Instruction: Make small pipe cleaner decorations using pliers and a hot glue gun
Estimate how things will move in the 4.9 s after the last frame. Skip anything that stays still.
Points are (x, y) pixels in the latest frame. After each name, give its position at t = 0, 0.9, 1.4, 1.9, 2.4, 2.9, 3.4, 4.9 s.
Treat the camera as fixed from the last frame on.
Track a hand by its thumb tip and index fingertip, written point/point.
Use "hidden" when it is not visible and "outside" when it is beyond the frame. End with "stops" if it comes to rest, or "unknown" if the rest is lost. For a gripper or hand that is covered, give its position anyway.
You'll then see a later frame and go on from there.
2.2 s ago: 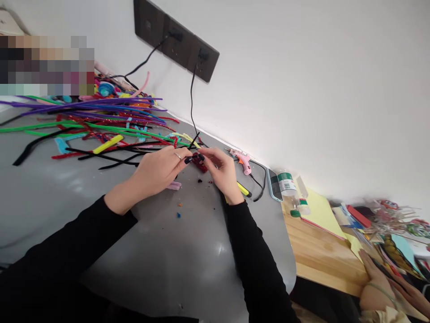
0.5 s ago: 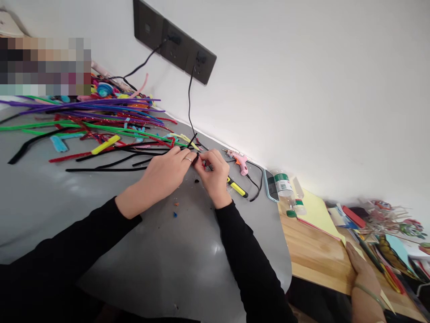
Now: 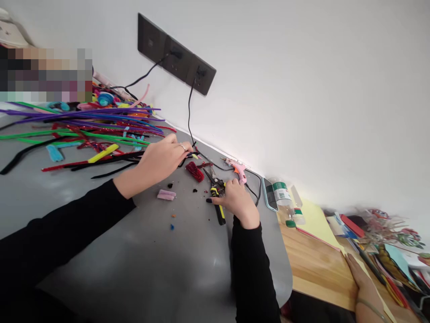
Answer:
yellow and black pliers: (216, 188) (212, 176) (209, 176) (208, 175) (208, 176) (208, 175) (221, 172) (232, 184)
long black pipe cleaner: (131, 157) (130, 156) (130, 156) (130, 155) (131, 156) (133, 155) (135, 156) (147, 160)
left hand: (187, 151)/(188, 152) (182, 143)/(187, 144) (183, 144)/(189, 147) (184, 144)/(189, 147) (183, 146)/(189, 149) (184, 148)/(189, 150) (187, 150)/(191, 151) (199, 165)/(204, 166)
right hand: (212, 199)/(223, 193) (206, 184)/(209, 176) (203, 183)/(207, 176) (204, 181)/(208, 176) (204, 182)/(208, 180) (204, 181)/(208, 179) (216, 177)/(226, 170) (208, 163)/(204, 168)

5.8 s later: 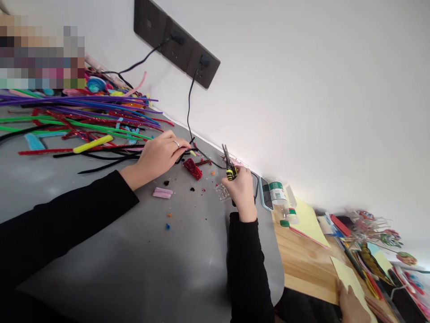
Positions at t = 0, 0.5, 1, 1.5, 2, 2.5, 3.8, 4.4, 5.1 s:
yellow and black pliers: (230, 170) (210, 177) (209, 175) (208, 174) (224, 174) (234, 178) stops
left hand: (184, 146)/(189, 148) (185, 140)/(188, 143) (184, 140)/(188, 143) (182, 141)/(187, 144) (185, 144)/(189, 144) (185, 145)/(189, 147) (188, 150)/(193, 153) (190, 155)/(194, 158) (193, 160)/(200, 161)
right hand: (225, 178)/(231, 168) (202, 183)/(205, 173) (201, 180)/(206, 173) (201, 180)/(204, 175) (219, 179)/(227, 169) (220, 151)/(215, 148) (208, 161)/(201, 157) (200, 162)/(194, 163) (204, 161)/(200, 165)

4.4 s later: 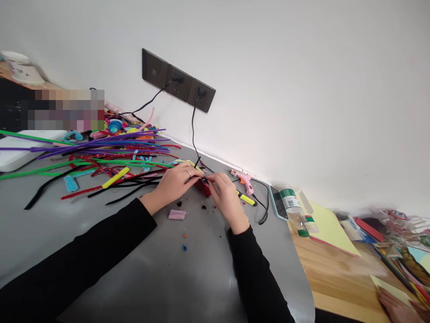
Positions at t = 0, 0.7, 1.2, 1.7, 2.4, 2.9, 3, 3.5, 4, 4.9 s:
yellow and black pliers: (242, 196) (242, 196) (228, 187) (231, 194) (227, 192) (222, 193) (220, 193) (219, 195) (228, 191) (245, 201)
left hand: (199, 175)/(203, 177) (202, 179)/(208, 179) (195, 170)/(201, 169) (194, 170)/(199, 171) (191, 164)/(195, 164) (189, 163)/(194, 164) (189, 163)/(194, 165) (189, 165)/(194, 166) (191, 168)/(196, 169) (202, 181)/(206, 182)
right hand: (209, 181)/(203, 181) (212, 179)/(209, 183) (221, 185)/(227, 181) (232, 205)/(236, 195) (227, 202)/(228, 193) (218, 201)/(222, 193) (218, 201)/(222, 194) (218, 203)/(222, 197) (227, 199)/(229, 194) (217, 186)/(209, 185)

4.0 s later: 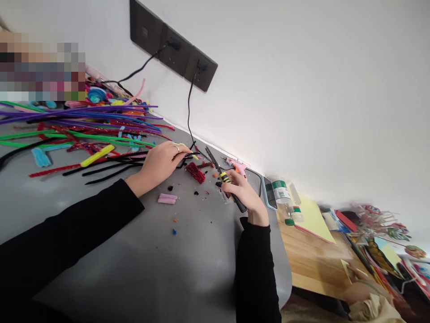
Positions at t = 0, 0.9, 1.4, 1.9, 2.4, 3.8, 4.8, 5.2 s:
yellow and black pliers: (224, 177) (241, 188) (241, 188) (241, 188) (241, 188) (224, 180) (218, 184) (220, 189)
long black pipe cleaner: (133, 161) (145, 161) (145, 161) (145, 161) (147, 163) (136, 159) stops
left hand: (185, 152)/(190, 153) (196, 166)/(199, 167) (195, 165)/(199, 167) (195, 168)/(200, 169) (197, 168)/(204, 170) (187, 149)/(191, 151) (187, 151)/(192, 155) (186, 153)/(189, 155)
right hand: (220, 186)/(223, 181) (211, 172)/(202, 170) (208, 173)/(202, 173) (208, 172)/(206, 175) (209, 166)/(205, 173) (217, 189)/(215, 178) (206, 190)/(208, 183) (205, 191)/(209, 194)

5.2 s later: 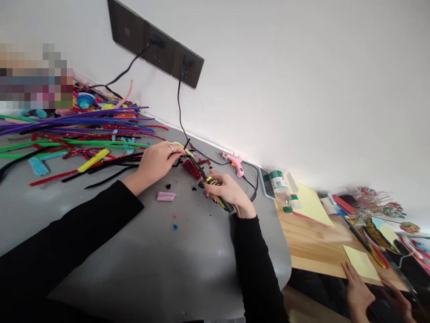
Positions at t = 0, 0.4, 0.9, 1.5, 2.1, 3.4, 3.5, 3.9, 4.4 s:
yellow and black pliers: (210, 181) (224, 169) (230, 171) (232, 177) stops
long black pipe cleaner: (130, 162) (128, 157) (121, 156) (125, 152) stops
left hand: (181, 151)/(184, 153) (175, 143)/(180, 146) (165, 136)/(170, 134) (190, 169)/(196, 168) (189, 171)/(198, 165) (189, 166)/(197, 157) (187, 168)/(196, 154) (187, 175)/(194, 154) (186, 177)/(195, 154)
right hand: (202, 186)/(206, 188) (214, 178)/(215, 182) (224, 178)/(229, 165) (209, 168)/(203, 167) (212, 166)/(210, 167) (195, 170)/(194, 169) (195, 169)/(195, 168) (199, 168)/(194, 167) (189, 171)/(185, 163)

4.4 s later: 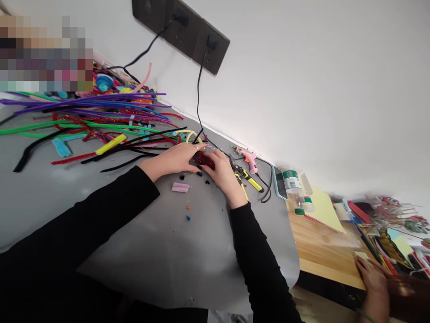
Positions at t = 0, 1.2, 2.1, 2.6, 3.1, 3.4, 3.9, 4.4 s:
red glitter pipe cleaner roll: (204, 160) (211, 160) (214, 157) stops
left hand: (198, 169)/(208, 146) (208, 161)/(214, 153) (201, 144)/(201, 150) (204, 157)/(208, 159) (203, 157)/(206, 159) (204, 158)/(207, 159) (203, 158)/(207, 159) (205, 154)/(208, 158)
right hand: (202, 164)/(198, 155) (223, 152)/(214, 156) (220, 152)/(216, 154) (209, 159)/(210, 156) (206, 157)/(208, 157) (208, 157)/(209, 156) (208, 157)/(209, 156) (212, 155)/(211, 154)

